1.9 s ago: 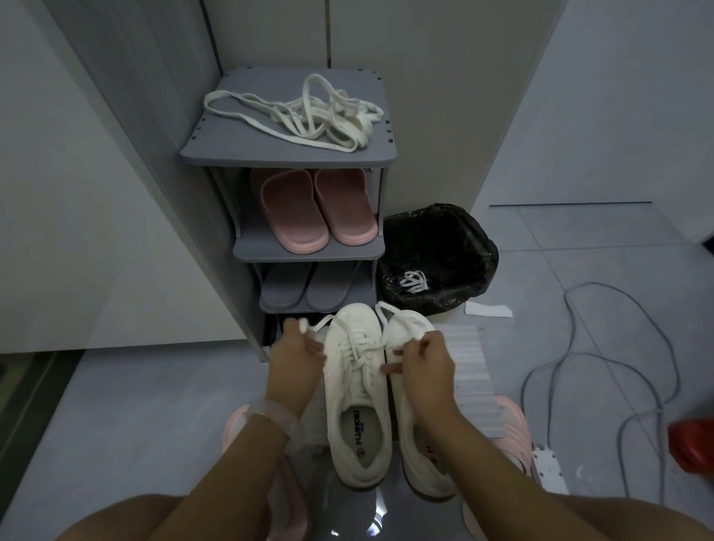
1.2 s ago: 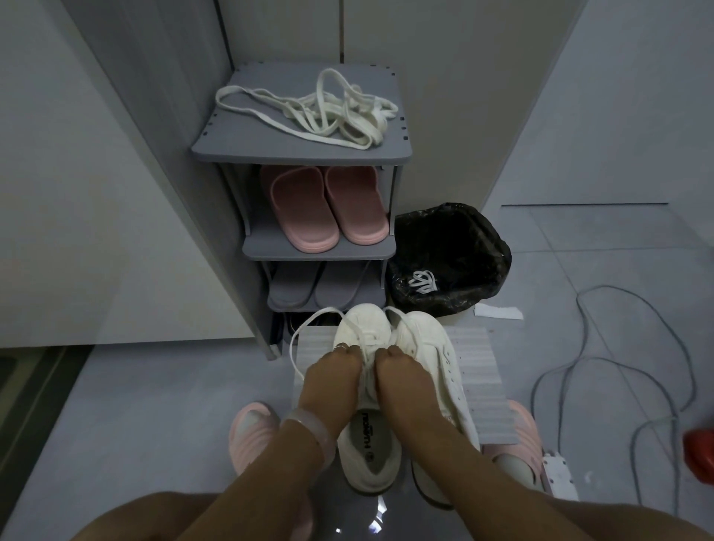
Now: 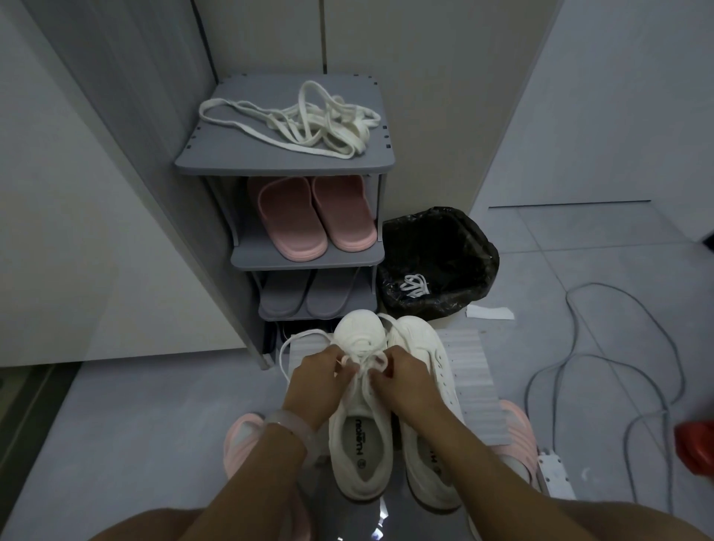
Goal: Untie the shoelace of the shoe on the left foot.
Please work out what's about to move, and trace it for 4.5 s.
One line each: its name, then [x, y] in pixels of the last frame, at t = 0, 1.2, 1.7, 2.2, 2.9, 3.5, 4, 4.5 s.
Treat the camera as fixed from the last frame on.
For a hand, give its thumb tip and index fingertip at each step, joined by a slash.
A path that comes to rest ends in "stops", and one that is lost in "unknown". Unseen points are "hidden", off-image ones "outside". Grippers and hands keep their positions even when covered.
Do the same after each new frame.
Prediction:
left hand: [351, 360]/[346, 369] [338, 355]/[338, 366] [313, 340]/[315, 341] [325, 337]/[325, 353] [347, 373]/[347, 388] [295, 333]/[295, 331] [345, 356]/[339, 381] [307, 352]/[302, 342]
right hand: [373, 363]/[374, 366] [375, 355]/[375, 362] [407, 332]/[410, 344] [390, 338]/[386, 349] [375, 370]/[381, 389] [418, 320]/[416, 331] [373, 357]/[378, 363] [414, 322]/[410, 331]

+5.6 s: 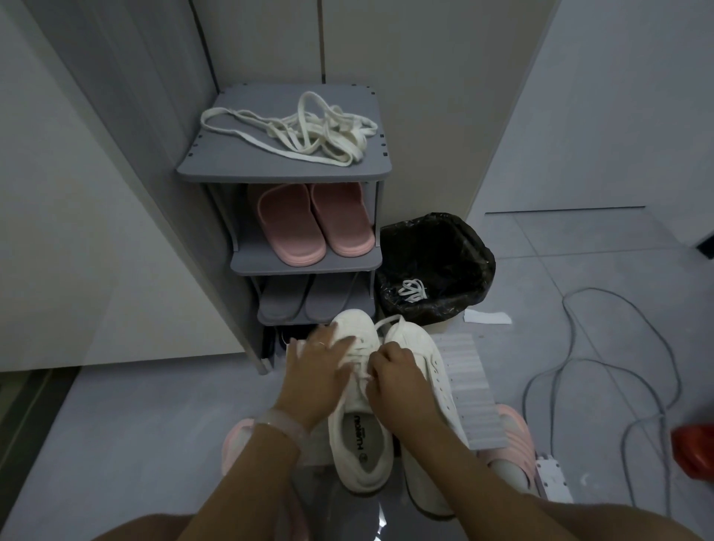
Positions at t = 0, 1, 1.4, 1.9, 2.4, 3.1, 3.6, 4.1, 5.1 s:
left hand: [349, 357]/[346, 331] [346, 359]/[350, 368] [339, 372]/[340, 367] [338, 350]/[338, 355] [335, 356]/[335, 361] [329, 351]/[329, 365] [328, 352]/[331, 366] [332, 358]/[330, 371] [331, 355]/[332, 365]
right hand: [376, 368]/[371, 361] [373, 357]/[375, 339] [374, 363]/[375, 363] [375, 347]/[378, 339] [379, 351]/[377, 352] [379, 359]/[376, 351] [382, 364]/[376, 355] [377, 361]/[375, 360] [377, 353]/[378, 362]

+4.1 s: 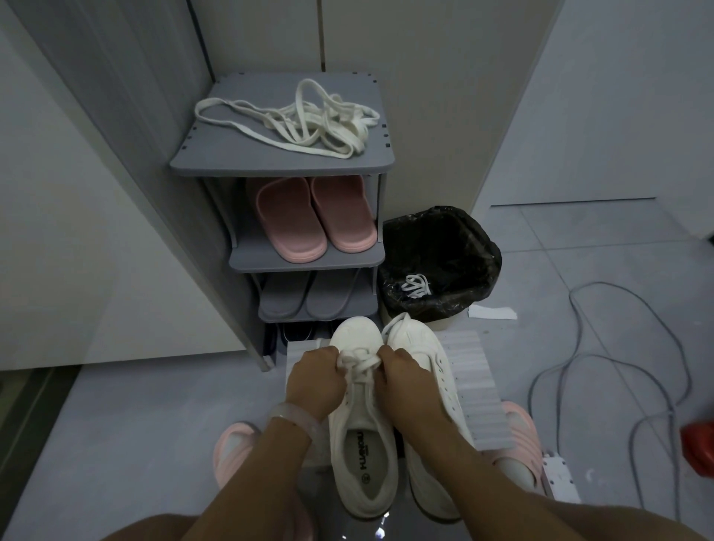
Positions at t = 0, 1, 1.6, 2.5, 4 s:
left hand: [334, 357]/[331, 371] [333, 354]/[334, 365] [330, 362]/[332, 373] [328, 371]/[322, 375] [344, 362]/[333, 373]
right hand: [380, 360]/[377, 359] [380, 352]/[381, 361] [380, 354]/[382, 365] [379, 362]/[385, 375] [370, 365]/[375, 374]

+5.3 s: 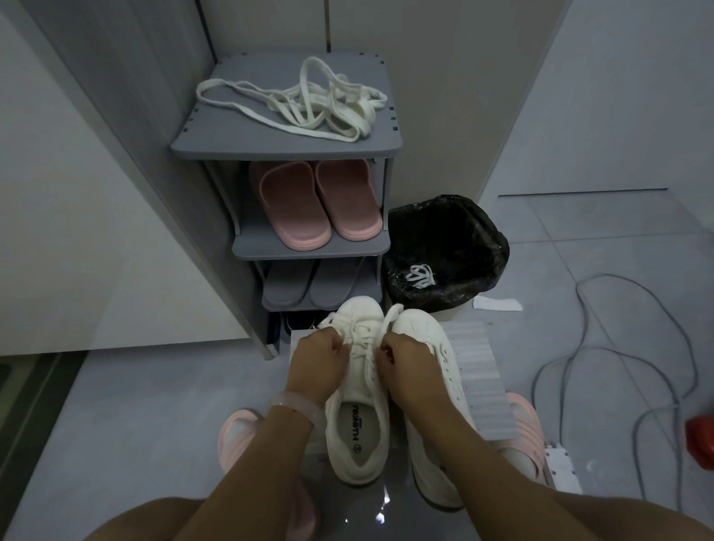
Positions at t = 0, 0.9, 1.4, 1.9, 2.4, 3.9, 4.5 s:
white laced sneaker: [358, 390] [360, 397] [360, 398] [360, 398] [361, 398] [362, 413] [362, 412]
white sneaker shoelace: [361, 335] [362, 337] [364, 340] [364, 338] [365, 333] [364, 352] [362, 348]
left hand: [340, 335]/[338, 350] [337, 341]/[340, 348] [341, 346]/[334, 358] [350, 343]/[344, 357] [273, 292]/[275, 299] [344, 362]/[343, 364] [341, 339]/[341, 334]
right hand: [380, 343]/[383, 356] [385, 344]/[386, 352] [384, 348]/[388, 361] [382, 344]/[381, 345] [439, 305]/[433, 311] [392, 350]/[390, 337] [386, 343]/[381, 330]

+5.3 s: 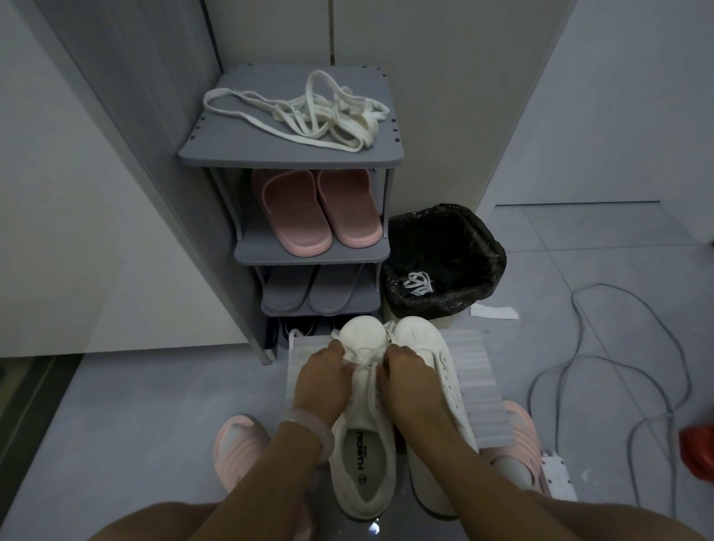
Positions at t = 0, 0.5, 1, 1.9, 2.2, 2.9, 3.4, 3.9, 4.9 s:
left hand: [347, 358]/[343, 357] [333, 355]/[331, 352] [331, 356]/[327, 357] [343, 357]/[344, 362] [338, 361]/[343, 378] [342, 352]/[342, 356] [344, 365]/[343, 363] [323, 332]/[312, 328] [295, 279]/[298, 285]
right hand: [384, 357]/[385, 355] [389, 347]/[390, 346] [397, 352]/[398, 337] [378, 356]/[397, 338] [381, 363]/[383, 368] [382, 351]/[382, 357] [386, 366]/[381, 364] [395, 330]/[397, 337] [432, 287]/[428, 293]

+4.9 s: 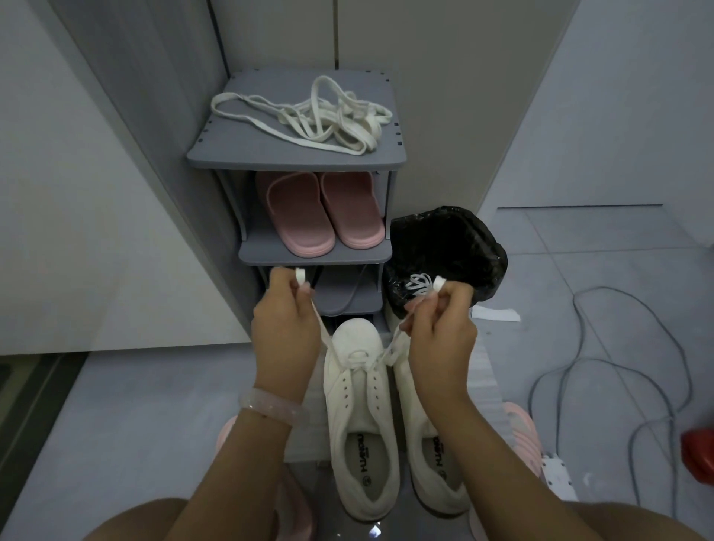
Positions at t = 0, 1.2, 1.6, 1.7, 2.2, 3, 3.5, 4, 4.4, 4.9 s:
white laced sneaker: [360, 418] [360, 418] [351, 422] [350, 423] [357, 425] [370, 421] [367, 422] [366, 422] [368, 422] [382, 391]
white sneaker shoelace: [360, 357] [353, 364] [335, 367] [340, 367] [335, 372] [369, 362] [361, 356] [363, 350] [365, 334] [398, 339]
left hand: [298, 278]/[302, 285] [300, 301]/[303, 303] [330, 362]/[313, 376] [348, 389]/[335, 400] [362, 406]/[350, 396] [382, 395]/[358, 384] [359, 366]/[360, 352] [338, 359]/[335, 367] [329, 355]/[329, 352] [276, 320]/[279, 338]
right hand: [433, 287]/[429, 292] [400, 329]/[398, 327] [353, 357]/[344, 350] [355, 359]/[346, 353] [351, 347]/[347, 350] [383, 307]/[377, 299] [355, 327]/[349, 350] [380, 347]/[385, 343] [405, 330]/[398, 340] [459, 305]/[445, 316]

